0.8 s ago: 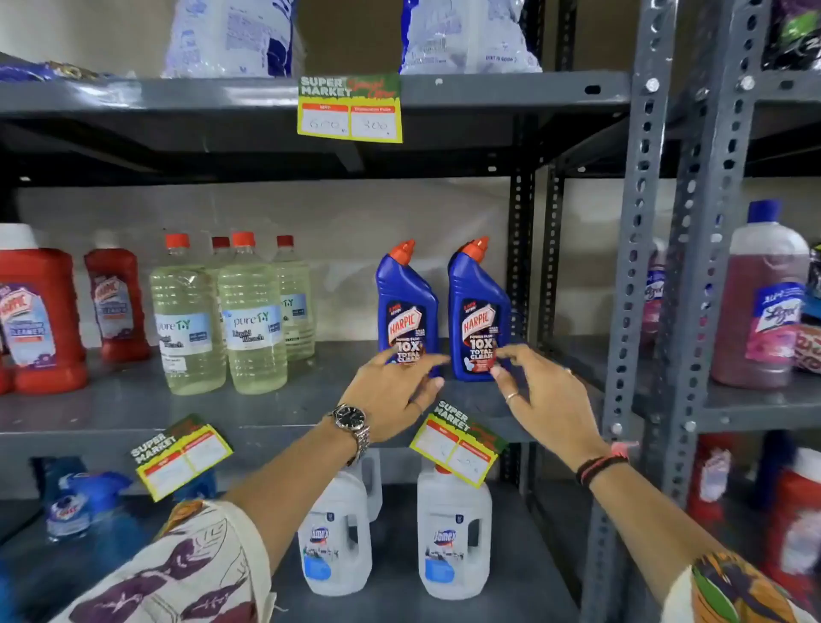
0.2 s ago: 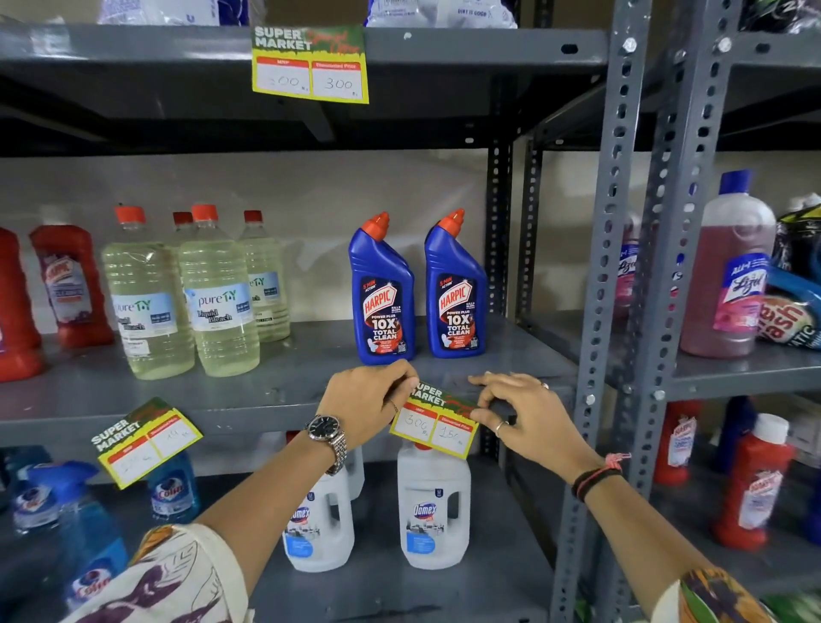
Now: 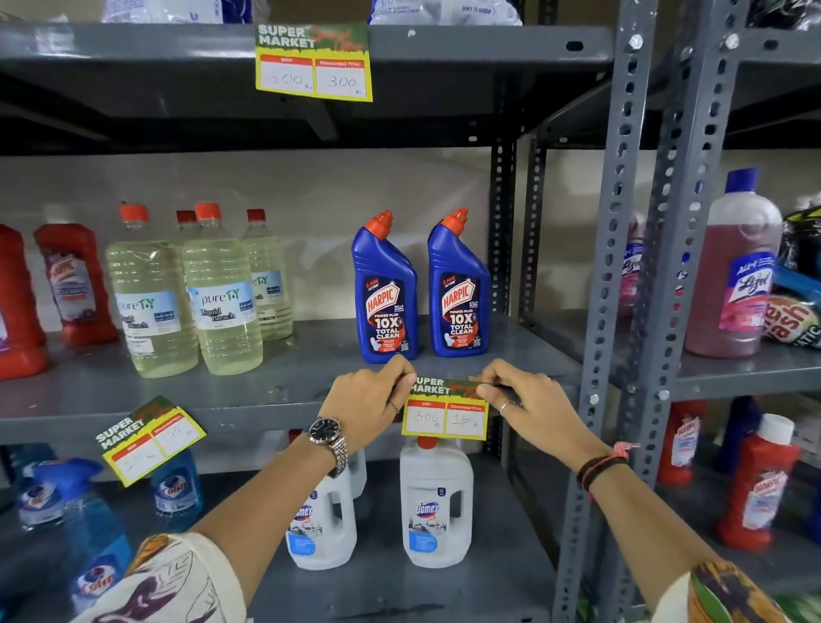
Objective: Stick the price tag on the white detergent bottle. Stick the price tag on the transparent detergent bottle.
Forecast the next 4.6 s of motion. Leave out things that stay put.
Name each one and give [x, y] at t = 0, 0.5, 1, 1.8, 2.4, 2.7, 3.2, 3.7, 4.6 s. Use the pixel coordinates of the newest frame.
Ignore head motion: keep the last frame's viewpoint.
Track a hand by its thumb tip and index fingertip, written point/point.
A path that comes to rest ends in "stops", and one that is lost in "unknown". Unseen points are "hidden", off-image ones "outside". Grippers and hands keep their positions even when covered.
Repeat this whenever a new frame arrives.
yellow supermarket price tag: [445, 409] [451, 434] [449, 424] stops
yellow supermarket price tag: [149, 441] [149, 441] [149, 441] [149, 441] [149, 441] [138, 443] [135, 445] [134, 450] [128, 442]
left hand: [412, 377]/[402, 376] [413, 413]/[405, 416] [412, 403]/[392, 405] [313, 391]/[307, 376] [81, 430]/[82, 435] [89, 441]/[89, 438] [89, 422]/[75, 423] [93, 430]/[82, 428] [104, 415]/[60, 419]
right hand: [479, 389]/[488, 393] [478, 407]/[488, 411] [476, 399]/[486, 396] [489, 384]/[488, 375] [173, 396]/[183, 391] [152, 404]/[156, 408] [165, 405]/[166, 411] [172, 422]/[165, 430] [164, 412]/[173, 399]

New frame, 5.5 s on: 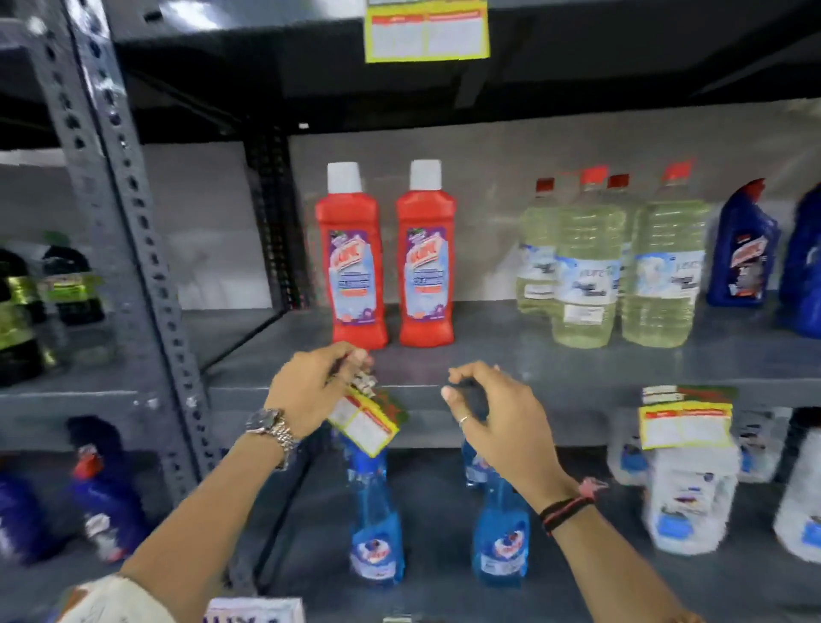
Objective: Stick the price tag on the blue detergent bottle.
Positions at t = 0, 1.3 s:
yellow supermarket price tag: [367, 414] [383, 424]
left hand: [361, 354]/[364, 364] [355, 398]/[345, 404]
right hand: [449, 391]/[453, 387] [420, 399]/[425, 411]

